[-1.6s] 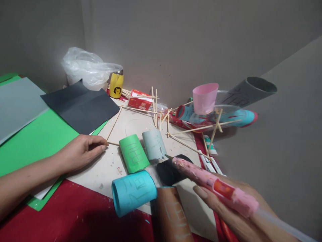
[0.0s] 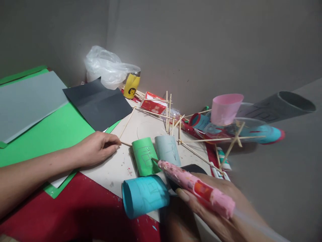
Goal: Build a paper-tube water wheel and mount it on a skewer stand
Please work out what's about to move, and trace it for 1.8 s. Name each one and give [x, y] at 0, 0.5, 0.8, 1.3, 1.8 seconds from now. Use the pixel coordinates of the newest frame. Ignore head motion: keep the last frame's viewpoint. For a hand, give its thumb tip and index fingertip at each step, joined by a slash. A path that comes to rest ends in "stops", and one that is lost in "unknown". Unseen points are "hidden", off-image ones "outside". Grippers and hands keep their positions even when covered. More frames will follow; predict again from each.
pink hot glue gun: [197, 188] [197, 185] [197, 183] [196, 180] [193, 183]

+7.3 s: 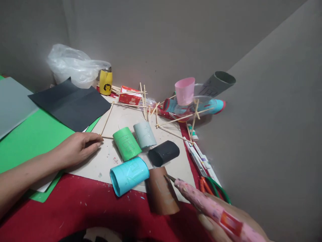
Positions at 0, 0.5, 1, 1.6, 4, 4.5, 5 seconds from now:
pink hot glue gun: [216, 210] [211, 206] [225, 231] outside hidden hidden [218, 210]
green paper sheet: [33, 140] [33, 140] [33, 140] [33, 140] [33, 140] outside outside
left hand: [102, 145]/[105, 145] [102, 145]/[105, 144] [102, 146]/[104, 145] [102, 147]/[104, 145] [96, 147]/[100, 146] [32, 143]/[44, 140] [65, 134]/[67, 133]
right hand: [204, 218]/[182, 191] [196, 215]/[176, 188] [207, 232]/[184, 202] [199, 226]/[191, 205] unknown

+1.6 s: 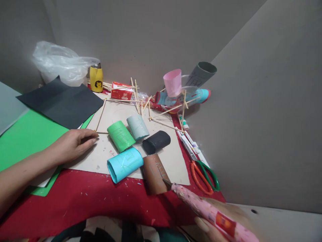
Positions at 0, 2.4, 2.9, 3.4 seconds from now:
pink hot glue gun: [212, 214] hidden hidden [203, 184]
green paper sheet: [30, 136] [30, 136] [17, 164] [6, 166]
left hand: [97, 141]/[99, 140] [91, 142]/[95, 141] [27, 142]/[39, 139] [60, 132]/[62, 132]

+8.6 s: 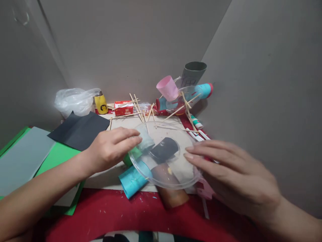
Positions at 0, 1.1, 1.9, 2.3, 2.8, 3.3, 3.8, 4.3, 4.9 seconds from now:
clear round plastic lid: [165, 154] [155, 159] [154, 160] [155, 160] [155, 161] stops
left hand: [131, 145]/[141, 144] [128, 156]/[141, 152] [129, 157]/[138, 152] [130, 157]/[139, 153] [130, 159]/[139, 154] [130, 159]/[139, 155] [130, 159]/[140, 155] [122, 157]/[135, 151] [152, 172]/[154, 146]
right hand: [203, 166]/[185, 159] [183, 171]/[168, 162] [182, 173]/[168, 164] [183, 174]/[169, 165] [184, 175]/[170, 166] [184, 176]/[170, 167] [183, 175]/[168, 167] [190, 180]/[172, 169] [160, 175]/[158, 149]

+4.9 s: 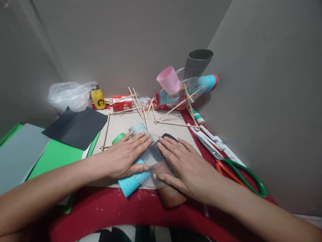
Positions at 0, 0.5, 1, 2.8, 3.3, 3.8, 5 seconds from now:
clear round plastic lid: [153, 161] [152, 162] [147, 163] [149, 163] [151, 162] [138, 135] [149, 151]
green paper tube: [120, 140] [120, 140] [120, 140] [120, 153] [119, 149] [106, 136] [116, 145]
pale gray-blue paper tube: [139, 131] [139, 131] [139, 131] [135, 139] [135, 137] [122, 120] [127, 126]
turquoise paper tube: [132, 181] [132, 181] [132, 181] [131, 182] [130, 181] [120, 163] [135, 183]
black paper tube: [168, 139] [168, 139] [168, 139] [160, 149] [161, 151] [151, 123] hidden
brown paper tube: [170, 192] [170, 192] [170, 192] [171, 203] [177, 207] [169, 165] [188, 215]
left hand: [150, 170]/[153, 142] [136, 152]/[140, 125] [104, 150]/[106, 134] [118, 168]/[117, 170] [119, 173]/[117, 169] unknown
right hand: [159, 173]/[157, 146] [170, 173]/[164, 144] [146, 183]/[139, 158] [170, 161]/[169, 167] [168, 161]/[165, 164] [193, 148]/[182, 150] [136, 157]/[133, 130]

